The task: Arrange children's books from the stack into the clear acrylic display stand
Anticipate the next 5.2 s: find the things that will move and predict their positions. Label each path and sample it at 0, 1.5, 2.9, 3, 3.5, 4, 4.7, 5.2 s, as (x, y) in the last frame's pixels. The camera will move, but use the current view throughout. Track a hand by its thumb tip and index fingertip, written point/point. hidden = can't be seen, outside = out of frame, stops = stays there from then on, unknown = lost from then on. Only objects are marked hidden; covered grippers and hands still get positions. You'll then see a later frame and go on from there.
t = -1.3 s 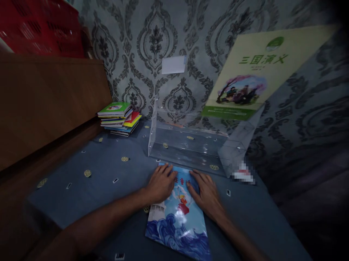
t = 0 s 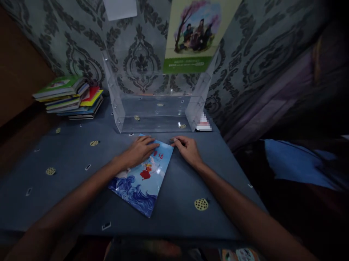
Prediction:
left hand: (153, 150)/(159, 146) (164, 157)/(170, 151) (165, 165)/(164, 160) (165, 164)/(164, 160) (164, 164)/(164, 159) (164, 163)/(164, 159) (164, 164)/(164, 161) (167, 166)/(169, 158)
right hand: (173, 139)/(169, 141) (173, 153)/(169, 154) (178, 146)/(172, 150) (178, 146)/(172, 149) (179, 146)/(172, 146) (180, 145)/(173, 147) (180, 145)/(173, 148) (175, 151)/(174, 157)

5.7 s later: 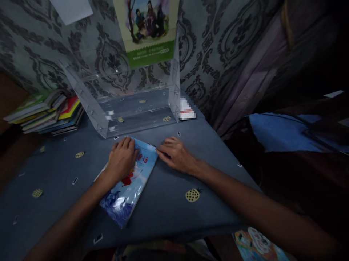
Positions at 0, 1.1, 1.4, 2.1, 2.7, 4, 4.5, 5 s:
blue glossy fairy-tale book: (127, 176) (123, 178) (122, 178) (122, 176) (131, 166) (130, 164) (129, 163) (129, 160)
left hand: (137, 149)/(136, 142) (152, 163)/(160, 153) (154, 163)/(161, 152) (152, 159)/(158, 149) (148, 142)/(151, 136) (146, 149)/(150, 141) (147, 203)/(153, 162) (148, 194)/(153, 159)
right hand: (157, 151)/(159, 155) (162, 161)/(155, 156) (162, 161)/(155, 156) (158, 162)/(153, 150) (153, 148)/(146, 137) (151, 163)/(146, 150) (152, 162)/(145, 150) (152, 156)/(145, 146)

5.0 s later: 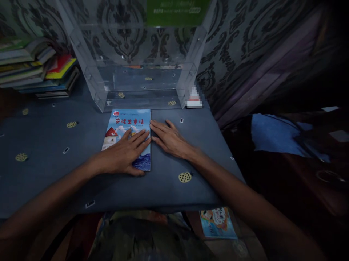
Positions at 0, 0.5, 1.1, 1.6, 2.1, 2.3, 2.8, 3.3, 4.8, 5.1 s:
blue glossy fairy-tale book: (128, 138) (127, 137) (128, 137) (129, 137) (129, 137) (129, 137) (127, 137) (127, 140) (127, 147) (126, 148)
left hand: (144, 172)/(152, 141) (144, 171)/(150, 150) (144, 170)/(147, 163) (143, 169)/(146, 163) (142, 169)/(147, 164) (140, 173)/(147, 168) (138, 179)/(146, 172) (118, 146)/(123, 136) (114, 203)/(120, 190) (115, 202)/(121, 189)
right hand: (152, 138)/(146, 126) (155, 154)/(146, 145) (156, 175)/(144, 169) (158, 171)/(144, 166) (158, 170)/(145, 167) (158, 172)/(145, 171) (157, 177)/(143, 172) (152, 181)/(142, 173) (126, 217)/(123, 186) (150, 200)/(145, 176)

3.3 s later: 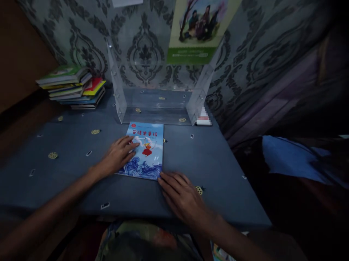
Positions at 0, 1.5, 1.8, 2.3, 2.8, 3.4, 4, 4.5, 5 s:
blue glossy fairy-tale book: (142, 149) (142, 155) (142, 155) (141, 153) (140, 156) (143, 158) (144, 158) (145, 151) (152, 152)
left hand: (134, 153)/(139, 145) (127, 207)/(134, 195) (128, 207)/(136, 193) (156, 204)/(157, 188) (141, 182)/(146, 168) (129, 149)/(126, 138) (125, 141)/(125, 138) (129, 132)/(131, 130) (135, 129)/(140, 130)
right hand: (164, 190)/(155, 181) (137, 223)/(137, 191) (160, 209)/(158, 183) (167, 204)/(161, 185) (162, 184)/(154, 170) (143, 137)/(145, 127) (145, 136)/(148, 125) (160, 129)/(155, 132) (169, 128)/(163, 133)

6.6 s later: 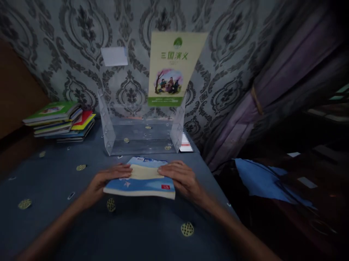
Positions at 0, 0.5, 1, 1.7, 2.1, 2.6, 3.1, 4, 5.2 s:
blue glossy fairy-tale book: (144, 175) (148, 199) (147, 199) (148, 197) (147, 198) (149, 197) (148, 197) (150, 195) (147, 196)
left hand: (121, 184)/(122, 174) (123, 218)/(135, 209) (132, 176)/(138, 169) (133, 175)/(138, 169) (134, 175)/(139, 168) (154, 172)/(162, 168) (158, 174)/(169, 172) (159, 205)/(175, 205) (161, 255)/(171, 244)
right hand: (168, 182)/(156, 173) (170, 211)/(157, 206) (140, 186)/(133, 172) (140, 180)/(139, 164) (161, 174)/(157, 165) (172, 162)/(164, 157) (171, 162)/(164, 158) (169, 164)/(161, 160) (168, 221)/(158, 203)

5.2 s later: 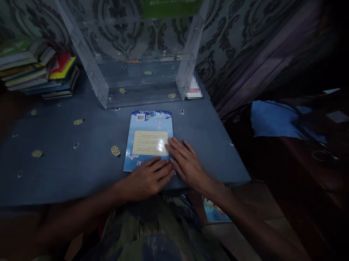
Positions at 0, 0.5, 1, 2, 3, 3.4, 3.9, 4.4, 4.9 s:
left hand: (165, 179)/(174, 173) (146, 182)/(156, 175) (122, 179)/(134, 172) (121, 182)/(130, 175) (127, 173)/(134, 170) (132, 155)/(136, 149) (137, 139)/(137, 131) (138, 124)/(139, 115) (142, 119)/(151, 114)
right hand: (171, 158)/(162, 146) (171, 182)/(164, 168) (172, 182)/(165, 168) (141, 192)/(132, 171) (131, 163)/(122, 145) (131, 147)/(123, 135) (133, 127)/(127, 119) (140, 122)/(136, 115) (160, 124)/(157, 118)

